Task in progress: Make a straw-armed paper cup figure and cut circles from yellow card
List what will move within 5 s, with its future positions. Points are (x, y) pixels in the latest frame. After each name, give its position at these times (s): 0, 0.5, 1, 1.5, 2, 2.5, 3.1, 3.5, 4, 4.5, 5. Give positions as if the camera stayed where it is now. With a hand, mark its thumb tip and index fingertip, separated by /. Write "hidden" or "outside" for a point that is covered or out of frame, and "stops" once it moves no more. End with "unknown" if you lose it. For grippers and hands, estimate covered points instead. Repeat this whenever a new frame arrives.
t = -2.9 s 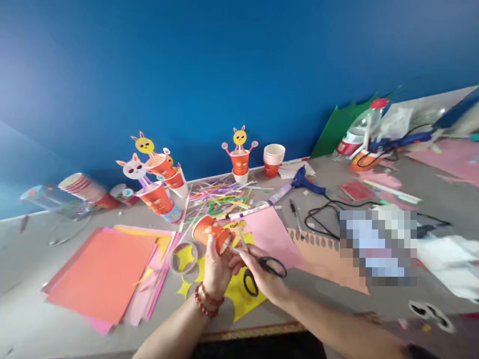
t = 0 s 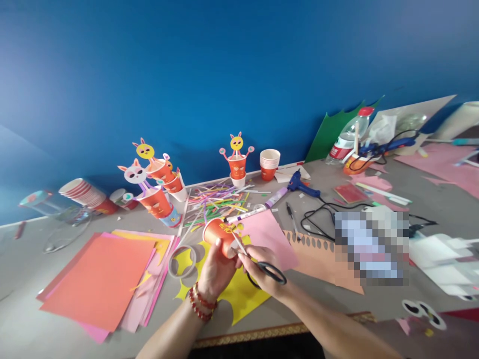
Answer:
left hand: (224, 237)/(234, 238) (219, 237)/(232, 236) (226, 241)/(240, 244) (223, 238)/(235, 234) (223, 245)/(231, 250) (222, 241)/(233, 237) (217, 247)/(230, 245) (221, 240)/(230, 238) (215, 238)/(230, 233) (222, 238)/(236, 236) (225, 241)/(237, 235)

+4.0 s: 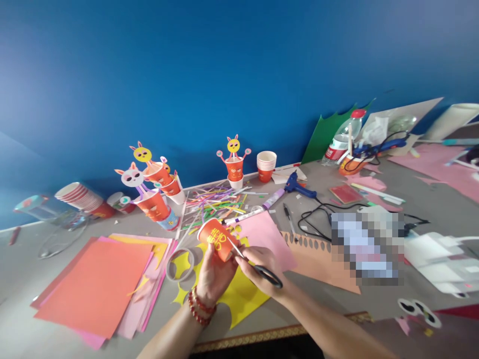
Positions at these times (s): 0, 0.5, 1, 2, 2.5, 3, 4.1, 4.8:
left hand: (213, 241)/(227, 235) (220, 240)/(234, 238) (222, 243)/(235, 237) (214, 244)/(231, 239) (219, 243)/(233, 238) (221, 245)/(235, 238) (218, 247)/(236, 244) (211, 239)/(231, 235)
right hand: (239, 257)/(246, 270) (238, 257)/(241, 267) (239, 258)/(242, 270) (238, 258)/(237, 267) (239, 257)/(240, 268) (239, 258)/(237, 267) (239, 250)/(235, 265) (242, 252)/(244, 270)

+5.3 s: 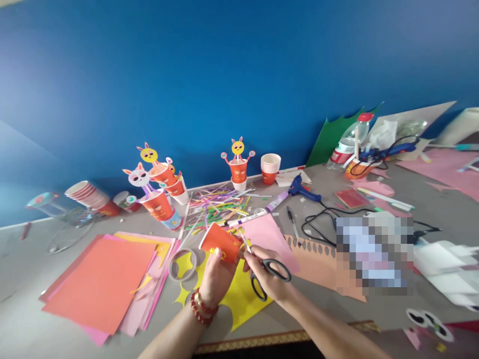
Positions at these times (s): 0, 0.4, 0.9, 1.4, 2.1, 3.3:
red paper cup: (222, 243) (216, 238) (225, 248) (230, 247) (234, 251) (228, 251)
black-handled scissors: (260, 266) (271, 266) (268, 255) (267, 254) (270, 254) (267, 275)
left hand: (219, 245)/(229, 238) (212, 235)/(227, 237) (222, 245)/(232, 241) (220, 234)/(239, 239) (226, 246)/(230, 235) (224, 249)/(218, 226)
right hand: (245, 252)/(248, 270) (251, 252)/(252, 268) (258, 244)/(250, 248) (254, 243)/(247, 243) (255, 242)/(248, 232) (249, 262)/(249, 272)

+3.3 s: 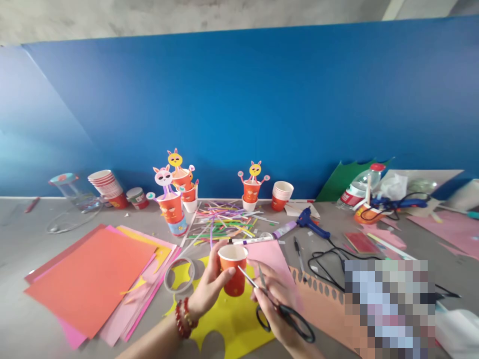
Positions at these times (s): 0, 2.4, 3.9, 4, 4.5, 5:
red paper cup: (234, 268) (233, 279) (231, 262) (231, 258) (230, 275) (230, 266)
black-handled scissors: (272, 303) (271, 300) (273, 313) (274, 301) (272, 314) (273, 302)
left hand: (231, 265)/(227, 240) (233, 275)/(239, 268) (232, 273)/(239, 278) (233, 273)/(243, 274) (232, 274)/(236, 282) (233, 271)/(237, 277)

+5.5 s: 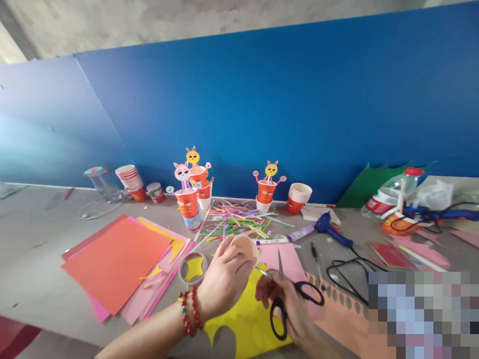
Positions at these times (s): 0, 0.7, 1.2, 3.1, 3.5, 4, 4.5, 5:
red paper cup: (245, 253) (246, 252) (254, 257) (265, 253) (270, 254) (269, 250) (245, 264) (245, 266)
black-handled scissors: (287, 289) (289, 292) (286, 301) (290, 296) (288, 307) (291, 300) (284, 310) (284, 318)
left hand: (249, 269)/(257, 269) (249, 267)/(256, 266) (249, 268)/(262, 264) (254, 273)/(268, 263) (256, 265)/(258, 264) (263, 270)/(261, 277) (246, 242)/(244, 240) (247, 256)/(251, 245)
right hand: (270, 271)/(262, 291) (270, 272)/(262, 289) (269, 279)/(262, 297) (274, 284)/(260, 281) (273, 281)/(263, 283) (276, 278)/(270, 290) (266, 287)/(256, 287) (264, 290)/(251, 285)

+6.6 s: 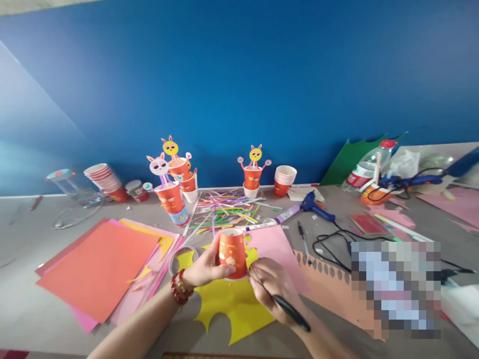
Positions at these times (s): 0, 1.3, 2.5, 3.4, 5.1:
red paper cup: (233, 253) (230, 266) (237, 262) (232, 269) (228, 274)
black-handled scissors: (275, 298) (274, 288) (276, 288) (273, 286) (267, 298)
left hand: (236, 270)/(238, 235) (225, 261)/(239, 237) (244, 266)/(239, 235) (241, 254)/(241, 242) (243, 258)/(239, 251)
right hand: (254, 276)/(254, 290) (255, 266)/(253, 276) (257, 268)/(253, 285) (255, 269)/(257, 282) (254, 276)/(249, 287)

